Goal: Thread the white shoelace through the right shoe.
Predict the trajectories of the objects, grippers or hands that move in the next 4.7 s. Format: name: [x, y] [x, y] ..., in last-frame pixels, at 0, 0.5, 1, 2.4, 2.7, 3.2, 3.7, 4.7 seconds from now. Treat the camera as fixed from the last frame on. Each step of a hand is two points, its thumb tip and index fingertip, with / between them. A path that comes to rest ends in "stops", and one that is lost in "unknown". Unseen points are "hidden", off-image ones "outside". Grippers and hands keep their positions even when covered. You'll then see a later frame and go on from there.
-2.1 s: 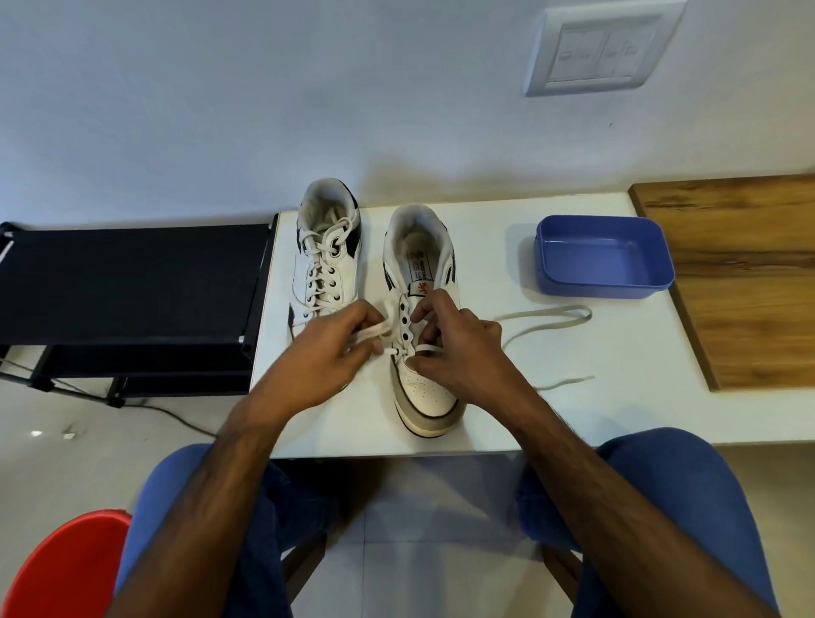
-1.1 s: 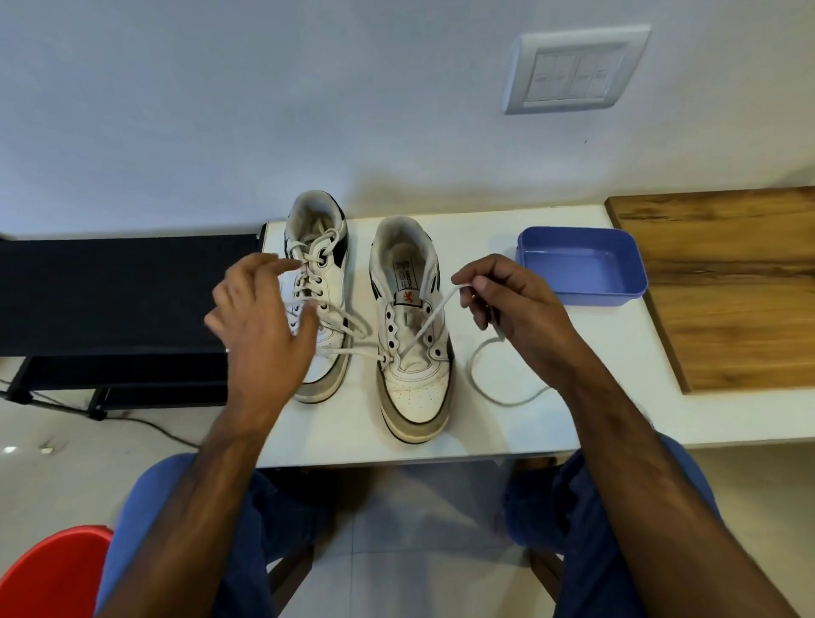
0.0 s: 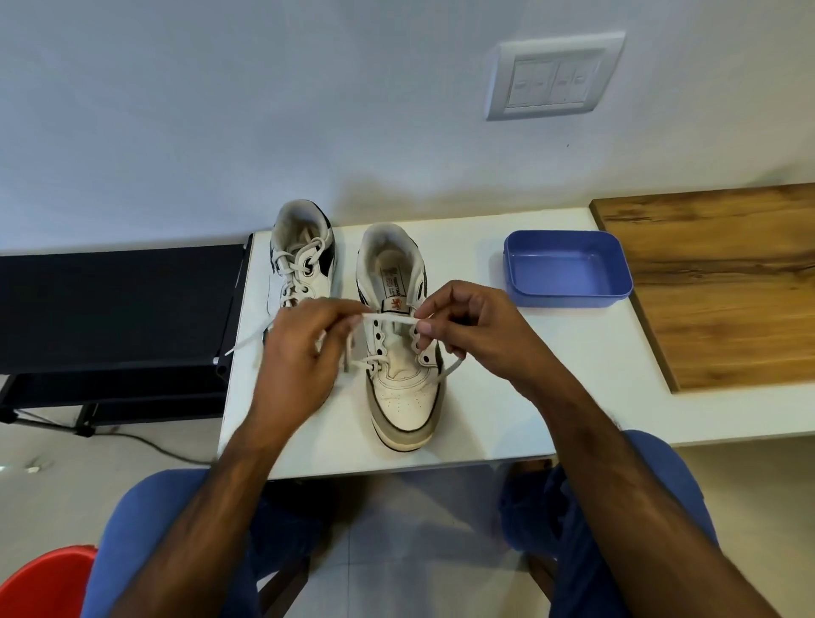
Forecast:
white shoelace: [393, 319] [401, 330] [397, 341] [413, 360] [415, 353] [423, 358] stops
left hand: [343, 313]/[353, 304] [393, 336]/[395, 298] [396, 345]/[391, 336] [414, 359]/[412, 353] [415, 360]/[416, 354] [413, 357]/[415, 359] [405, 360]/[413, 358] [404, 366]/[410, 346]
right hand: [428, 322]/[424, 315] [426, 324]/[417, 318] [419, 336]/[409, 327] [422, 358]/[433, 361] [423, 360]/[432, 362] [422, 364]/[433, 362] [417, 366]/[433, 363] [431, 357]/[420, 353]

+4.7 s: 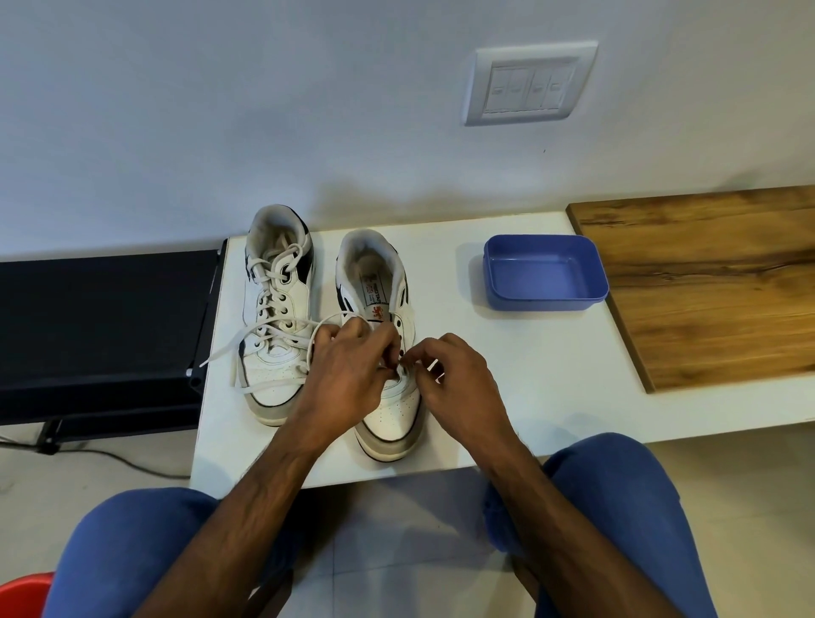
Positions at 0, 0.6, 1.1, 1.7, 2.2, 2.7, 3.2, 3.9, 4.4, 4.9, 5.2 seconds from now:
white shoelace: [401, 367] [402, 360] [415, 363] [417, 361] [416, 363] [414, 363] [417, 360] [415, 359] [419, 362] [414, 361] [412, 367]
left hand: [386, 374]/[392, 354] [405, 373]/[407, 345] [414, 364]/[408, 357] [415, 367]/[403, 364] [412, 365]/[404, 364] [413, 362]/[405, 360] [416, 365]/[405, 365] [415, 368]/[405, 366] [421, 361]/[408, 358] [414, 363]/[409, 360] [409, 375]/[411, 361]
right hand: [413, 364]/[402, 361] [414, 366]/[410, 361] [425, 358]/[423, 353] [429, 359]/[426, 350] [423, 358]/[423, 343] [417, 362]/[423, 346] [419, 361]/[422, 346] [420, 362]/[427, 345] [427, 360]/[441, 341] [418, 369]/[424, 355] [417, 366]/[425, 355]

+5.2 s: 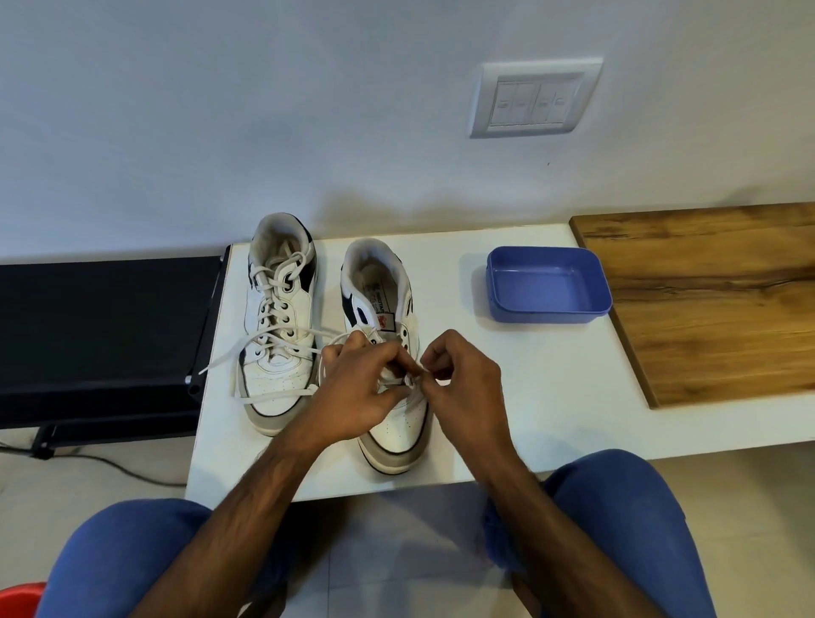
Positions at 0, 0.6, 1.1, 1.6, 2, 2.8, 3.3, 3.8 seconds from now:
left hand: [411, 387]/[413, 372] [399, 383]/[402, 363] [401, 379]/[404, 358] [402, 382]/[406, 354] [406, 385]/[405, 359] [403, 383]/[399, 361] [411, 387]/[404, 358] [427, 393]/[422, 355]
right hand: [419, 378]/[427, 367] [422, 374]/[432, 358] [417, 374]/[424, 364] [418, 385]/[422, 366] [414, 377]/[417, 371] [419, 379]/[416, 370] [423, 380]/[416, 370] [455, 351]/[459, 352]

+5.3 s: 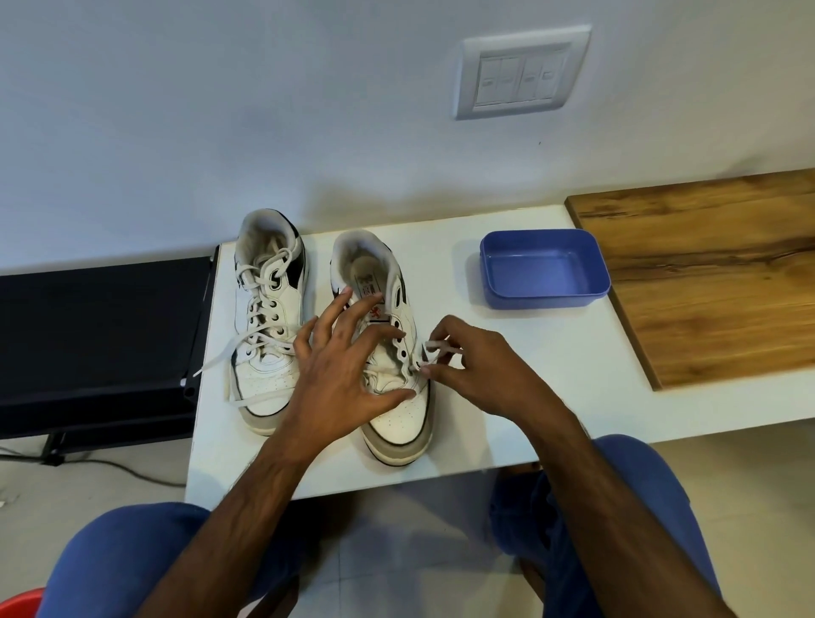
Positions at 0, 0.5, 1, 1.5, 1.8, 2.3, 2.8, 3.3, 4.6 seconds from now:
white shoelace: [419, 362] [449, 352] [420, 364] [435, 360] [419, 359] [428, 353] [433, 352] [414, 366] [367, 375]
left hand: [415, 393]/[398, 337] [414, 394]/[396, 336] [414, 393]/[397, 333] [392, 390]/[367, 316] [418, 385]/[411, 350] [414, 387]/[409, 367] [410, 392]/[409, 362] [413, 387]/[403, 361] [219, 375]/[223, 366]
right hand: [419, 367]/[430, 351] [534, 279]/[535, 297] [426, 344]/[431, 354] [451, 306]/[463, 315] [417, 362]/[431, 360] [451, 327]/[481, 344] [461, 308]/[487, 336] [411, 373]/[422, 365] [456, 316]/[426, 312]

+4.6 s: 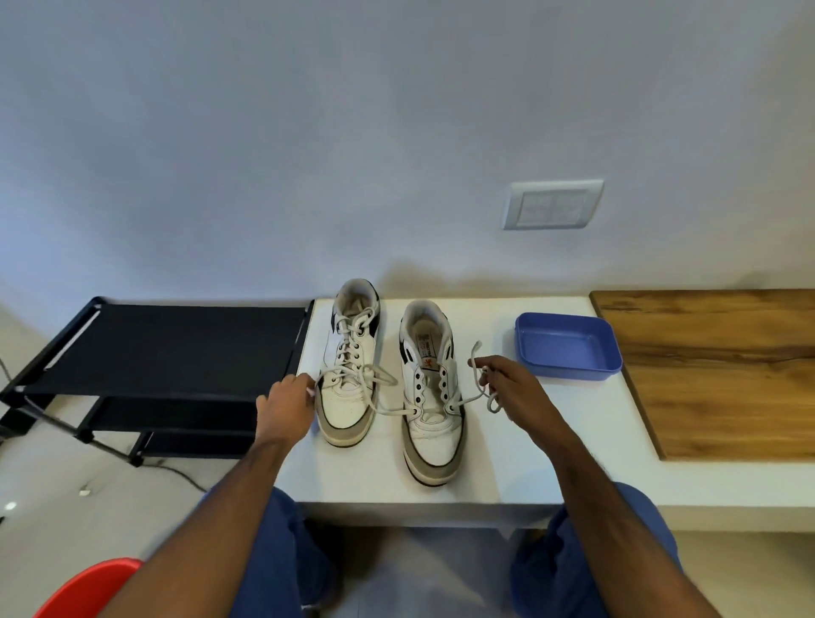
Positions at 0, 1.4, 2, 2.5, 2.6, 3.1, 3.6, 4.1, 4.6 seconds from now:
white shoelace: [420, 409] [671, 125] [484, 378] [436, 414] [432, 412] [447, 414] [430, 410] [407, 408] [399, 402]
left hand: [308, 396]/[310, 389] outside [304, 152]/[338, 168] [397, 426]/[397, 402] [394, 430]/[396, 401] [411, 416]/[400, 391] [417, 406]/[401, 420] [384, 381]/[374, 394] [374, 336]/[381, 362]

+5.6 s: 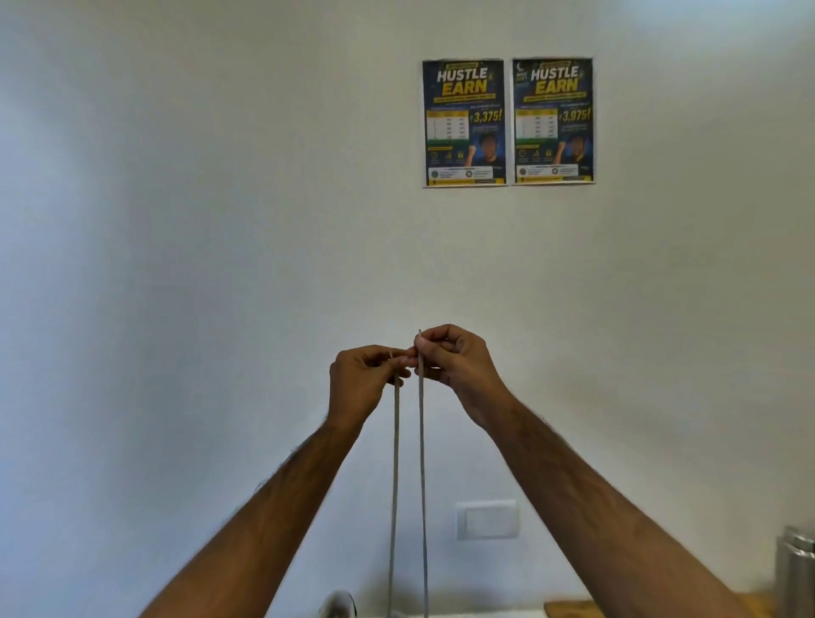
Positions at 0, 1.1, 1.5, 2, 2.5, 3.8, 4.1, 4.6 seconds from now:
white shoelace: [410, 471] outside outside outside outside outside outside outside
left hand: [407, 357]/[407, 354] [313, 594]/[308, 583] outside outside outside outside outside outside
right hand: [421, 345]/[419, 345] outside outside outside outside outside outside outside

